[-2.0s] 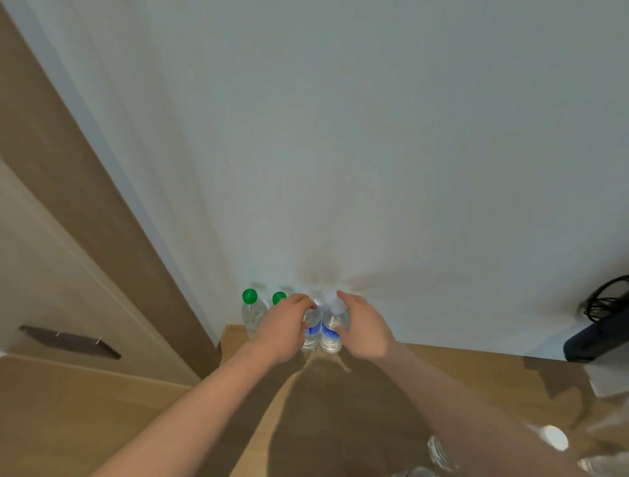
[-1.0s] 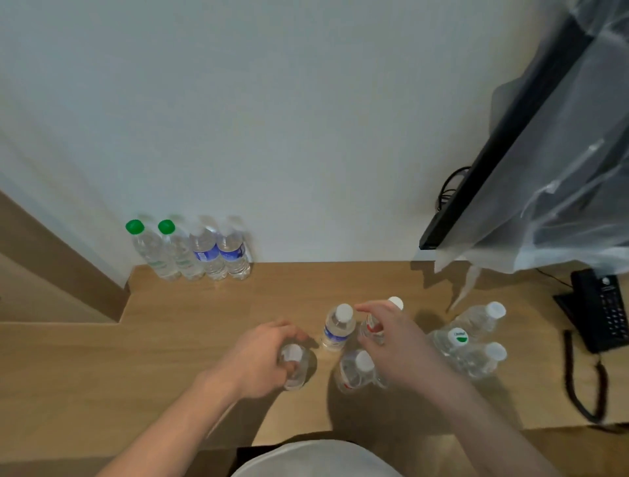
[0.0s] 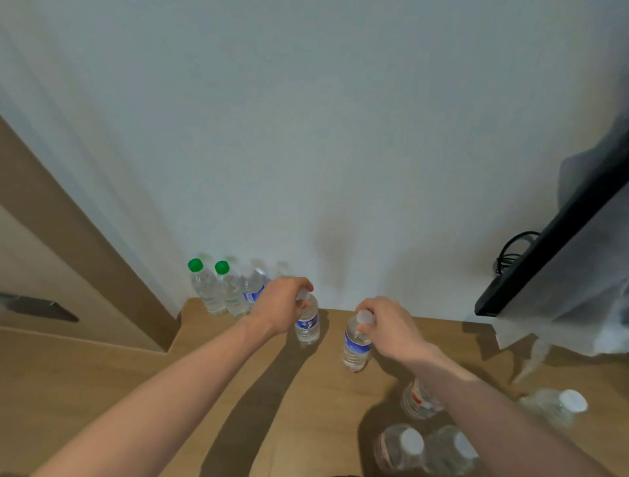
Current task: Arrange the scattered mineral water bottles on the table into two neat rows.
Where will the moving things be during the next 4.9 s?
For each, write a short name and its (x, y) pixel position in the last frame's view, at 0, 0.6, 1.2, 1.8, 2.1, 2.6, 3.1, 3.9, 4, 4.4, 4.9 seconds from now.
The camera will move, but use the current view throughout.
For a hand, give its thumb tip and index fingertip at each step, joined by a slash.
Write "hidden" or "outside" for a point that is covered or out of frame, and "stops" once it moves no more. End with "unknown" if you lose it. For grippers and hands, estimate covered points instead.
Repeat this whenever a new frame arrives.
blue-label water bottle: (307, 319) (308, 298) stops
blue-label water bottle: (358, 342) (339, 300) (331, 300) stops
red-label water bottle: (397, 448) (397, 448) (397, 448) (397, 448) (397, 448) (375, 434) (295, 392) (203, 320) stops
red-label water bottle: (420, 398) (420, 398) (420, 398) (420, 398) (420, 398) (434, 396) (402, 384) (258, 330) (253, 327) (236, 318) (223, 318)
left hand: (305, 299)/(309, 285) (302, 279)/(312, 266) (303, 278)/(308, 263) (358, 402)/(360, 378) (409, 448)/(412, 416) (370, 425)/(386, 409) (283, 374)/(292, 357) (182, 296)/(193, 283) (181, 293)/(193, 279) (176, 294)/(190, 276) (177, 295)/(193, 282)
right hand: (360, 322)/(358, 312) (341, 280)/(341, 272) (337, 283)/(334, 268) (460, 376)/(444, 344) (491, 428)/(477, 382) (445, 399)/(440, 358) (399, 368)/(397, 351) (246, 312)/(250, 303) (241, 308)/(245, 300) (221, 300)/(227, 293) (204, 297)/(209, 294)

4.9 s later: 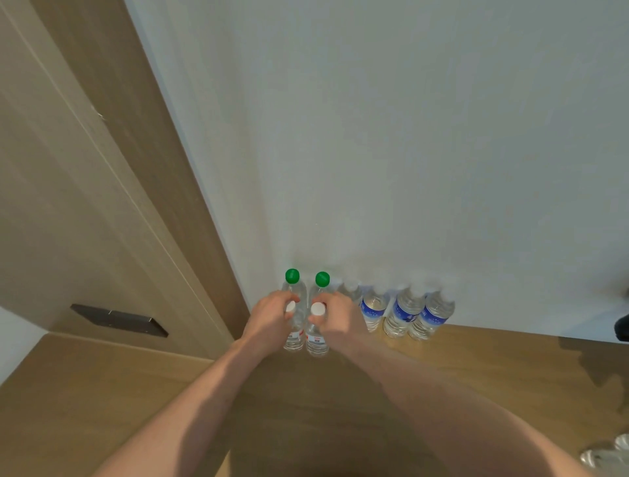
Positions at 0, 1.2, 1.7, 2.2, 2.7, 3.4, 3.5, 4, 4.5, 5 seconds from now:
clear white-capped water bottle: outside outside outside (585, 461) (526, 432) (372, 353) (367, 351) (351, 340) (349, 339) (344, 332)
water bottle with green-and-white cap: outside outside outside outside outside (455, 372) (439, 367) (384, 346) (375, 344) (370, 337)
left hand: (282, 311)/(296, 296) outside/(589, 445) outside outside/(608, 423) (578, 414)/(547, 403) (398, 334)/(381, 317) (387, 328)/(373, 319) (363, 319)/(356, 310) (362, 322)/(355, 303) (441, 383)/(450, 354)
right hand: (312, 314)/(314, 309) outside outside outside outside (452, 352)/(465, 351) (434, 344)/(448, 345) (382, 326)/(392, 318) (372, 326)/(383, 319) (513, 391)/(507, 360)

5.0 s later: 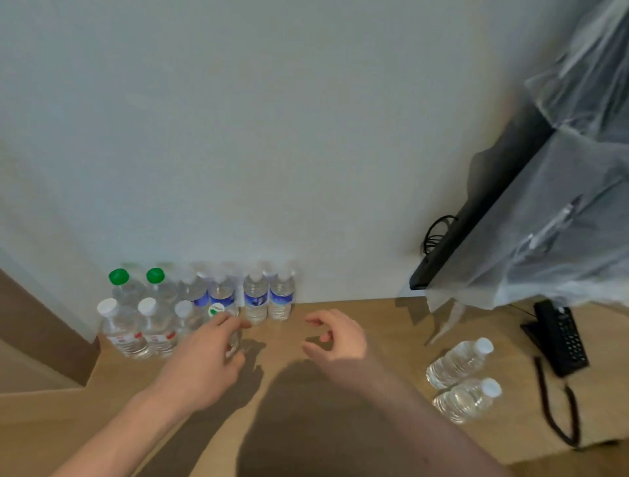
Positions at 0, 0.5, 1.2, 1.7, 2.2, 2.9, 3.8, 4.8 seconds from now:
clear white-capped water bottle: (459, 363) (459, 363) (420, 365) (394, 394) (388, 392) (267, 331) (258, 322) (258, 320)
clear white-capped water bottle: (466, 400) (466, 400) (466, 400) (466, 400) (472, 400) (328, 327) (279, 317) (283, 319)
left hand: (243, 351)/(254, 324) (417, 380)/(419, 357) (418, 382)/(414, 358) (418, 392)/(415, 366) (404, 378)/(403, 362) (275, 315)/(274, 301) (256, 308)/(260, 290) (214, 332)/(230, 293)
right hand: (303, 344)/(304, 319) (483, 356)/(490, 333) (443, 361)/(446, 350) (432, 394)/(423, 362) (467, 390)/(473, 381) (333, 312)/(327, 308) (280, 302)/(273, 295) (294, 326)/(281, 285)

